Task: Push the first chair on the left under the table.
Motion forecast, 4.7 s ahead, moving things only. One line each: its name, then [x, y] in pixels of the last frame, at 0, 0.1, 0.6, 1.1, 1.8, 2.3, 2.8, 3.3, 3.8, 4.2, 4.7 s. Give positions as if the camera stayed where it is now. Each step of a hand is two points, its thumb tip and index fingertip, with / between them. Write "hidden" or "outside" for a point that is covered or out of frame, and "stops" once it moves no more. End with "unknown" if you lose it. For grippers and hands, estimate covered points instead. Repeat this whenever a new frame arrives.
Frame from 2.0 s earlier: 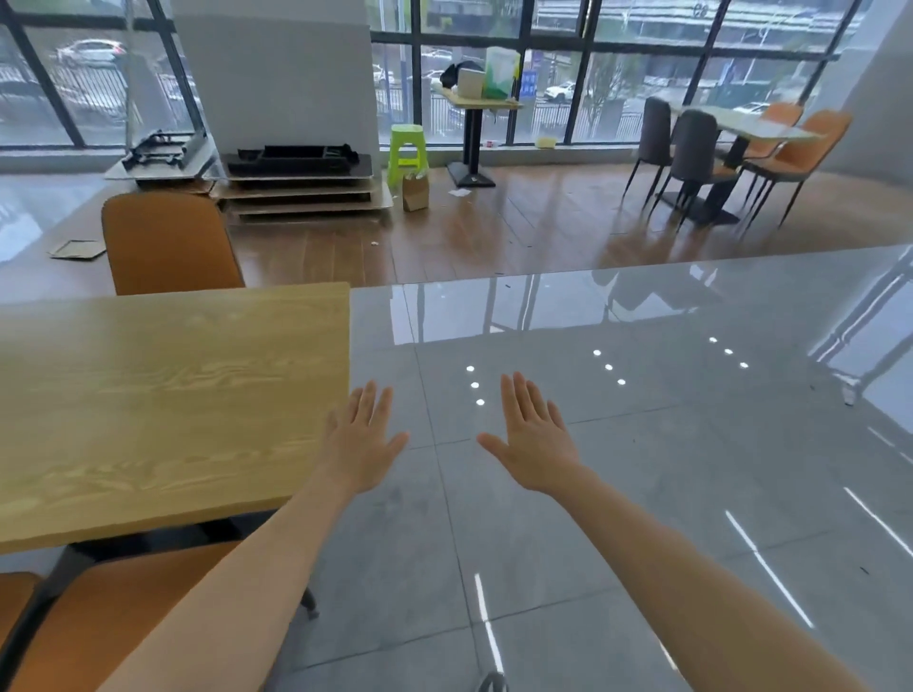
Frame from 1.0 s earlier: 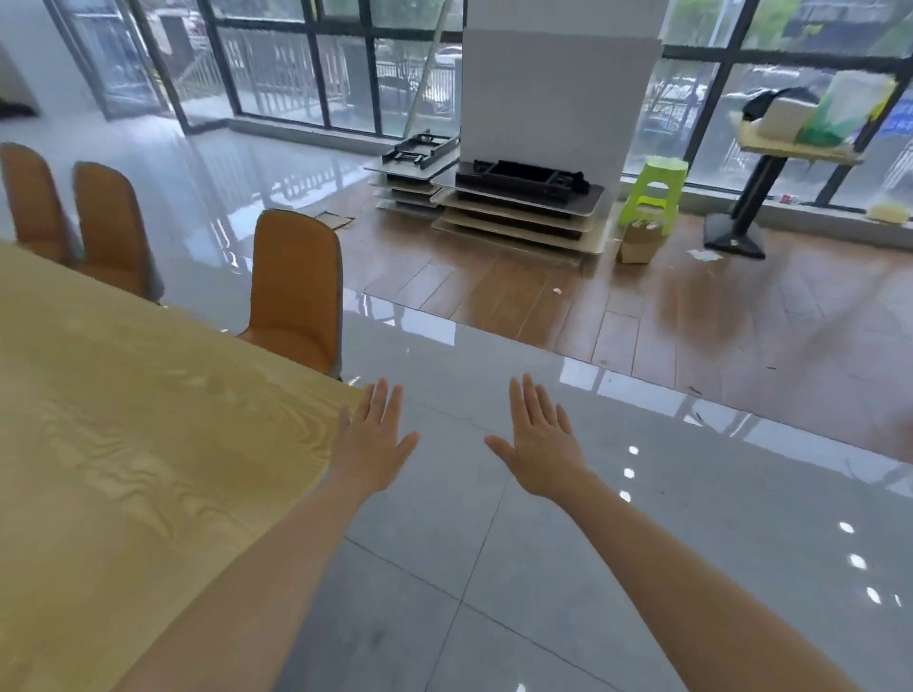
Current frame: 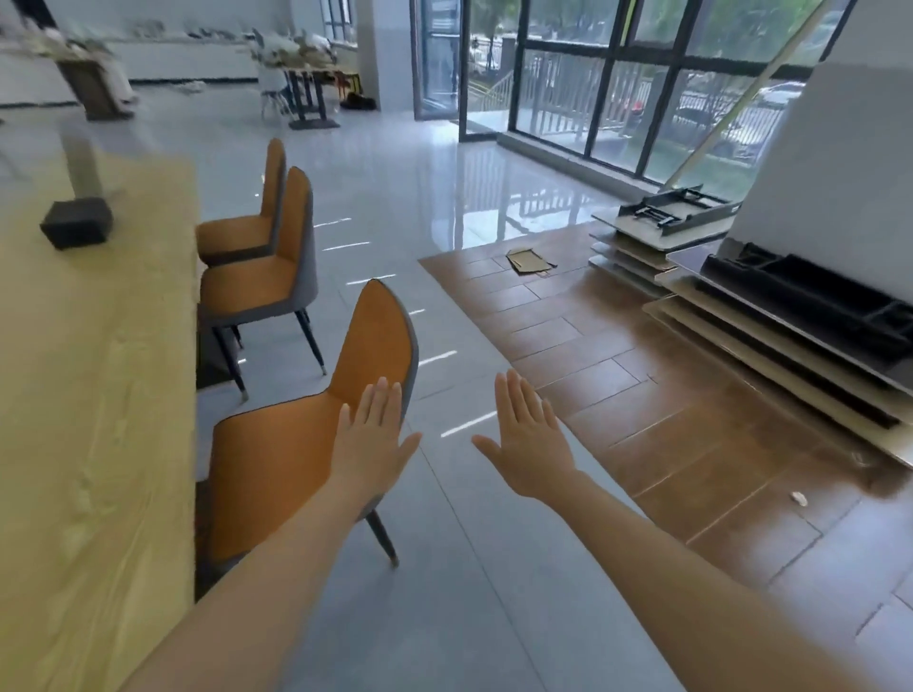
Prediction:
orange chair with grey back: [271, 268] [271, 268] [271, 268] [271, 268] [271, 268] [271, 268] [271, 258] [277, 265] [282, 267] [290, 285] [290, 303]
left hand: [418, 426]/[391, 379] [429, 390]/[401, 348] [410, 281]/[384, 259] [390, 226]/[367, 212] [339, 181]/[316, 173] [320, 185]/[293, 172] [304, 199]/[292, 199] [309, 213]/[303, 214] [321, 216]/[317, 219] [332, 223]/[329, 228] [335, 234]/[329, 239]
right hand: [473, 430]/[502, 372] [484, 385]/[504, 333] [452, 270]/[454, 237] [416, 209]/[413, 186] [351, 173]/[341, 155] [316, 168]/[299, 151] [303, 187]/[290, 184] [308, 194]/[299, 193] [313, 195]/[306, 200] [320, 207]/[311, 211] [321, 221]/[311, 223]

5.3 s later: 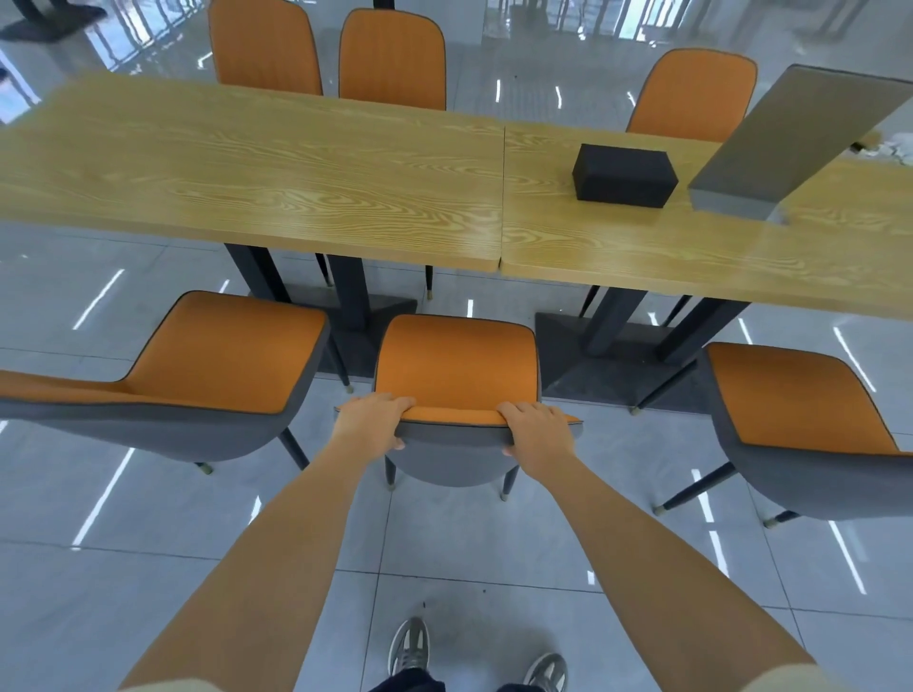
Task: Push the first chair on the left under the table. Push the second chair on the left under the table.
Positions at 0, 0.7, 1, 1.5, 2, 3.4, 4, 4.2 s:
orange chair with grey back: [456, 397] [396, 368] stops
orange chair with grey back: [806, 428] [806, 428] [806, 428] [806, 428] [827, 422] [733, 423] [732, 414] [733, 384]
left hand: [404, 438]/[412, 393] [695, 425]/[683, 358] [908, 458]/[900, 384] outside outside [885, 469]/[885, 466] [912, 474]/[891, 407] outside
right hand: [501, 441]/[499, 412] [741, 457]/[794, 398] outside outside outside outside outside outside

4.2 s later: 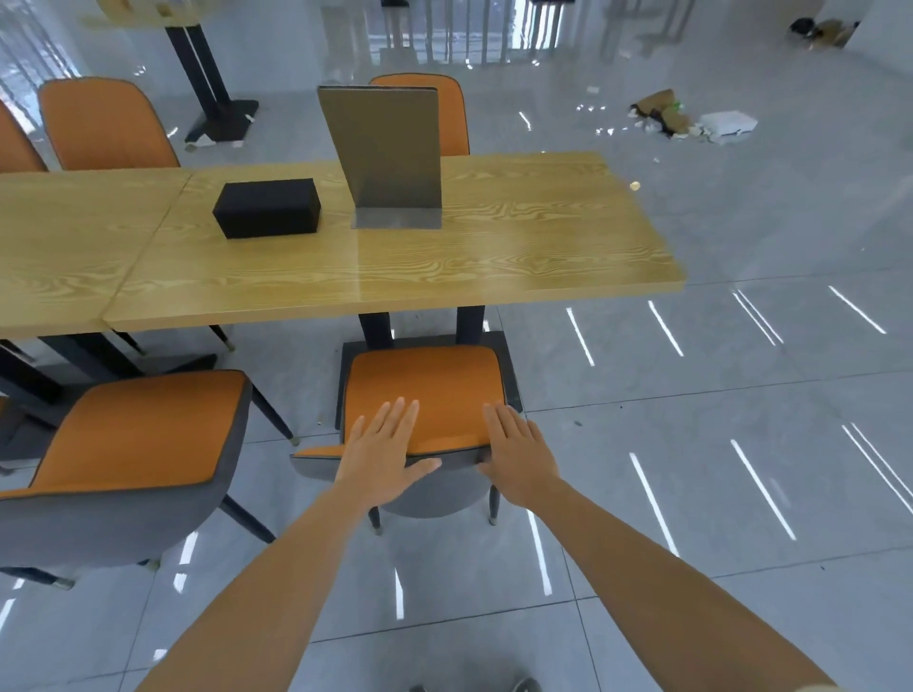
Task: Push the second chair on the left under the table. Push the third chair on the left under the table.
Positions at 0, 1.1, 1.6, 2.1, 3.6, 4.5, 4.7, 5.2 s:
left hand: [440, 453]/[413, 395] [691, 234]/[675, 196] [719, 152]/[704, 123] [699, 102]/[683, 78] [419, 29]/[401, 13] [241, 29]/[219, 14] [205, 39]/[181, 25] [120, 66]/[90, 55]
right hand: [473, 455]/[486, 398] [729, 247]/[762, 207] [761, 161]/[783, 129] [744, 98]/[751, 71] [433, 20]/[419, 2] [242, 11]/outside [205, 23]/[177, 4] [114, 51]/[78, 34]

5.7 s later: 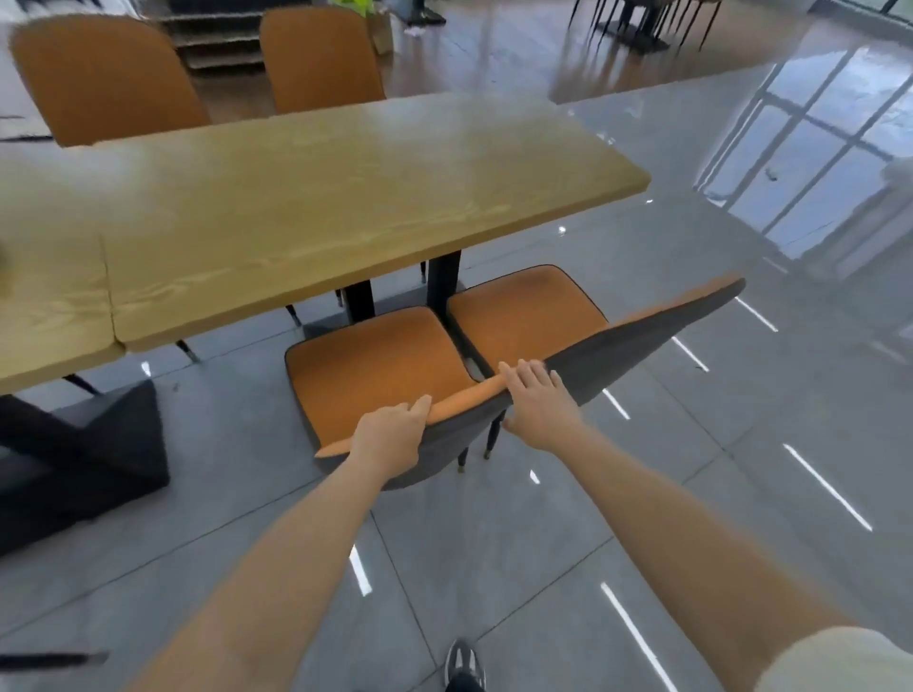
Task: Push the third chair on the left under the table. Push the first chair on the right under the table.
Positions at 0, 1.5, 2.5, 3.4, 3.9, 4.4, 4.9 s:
orange chair with grey back: [388, 392] [232, 482] [182, 475] [279, 423] stops
orange chair with grey back: [564, 325] [564, 325] [564, 325] [564, 325] [564, 325] [556, 333] [537, 354]
left hand: [414, 433]/[427, 390] [75, 626]/[99, 611] outside/[16, 558] [605, 378]/[586, 304] [660, 337]/[653, 281] [638, 335]/[634, 329] [620, 365]/[621, 363]
right hand: [502, 414]/[501, 358] [271, 518]/[245, 516] [167, 551]/[163, 487] [639, 387]/[677, 318] [703, 324]/[731, 268] [707, 310]/[690, 293] [687, 334]/[663, 321]

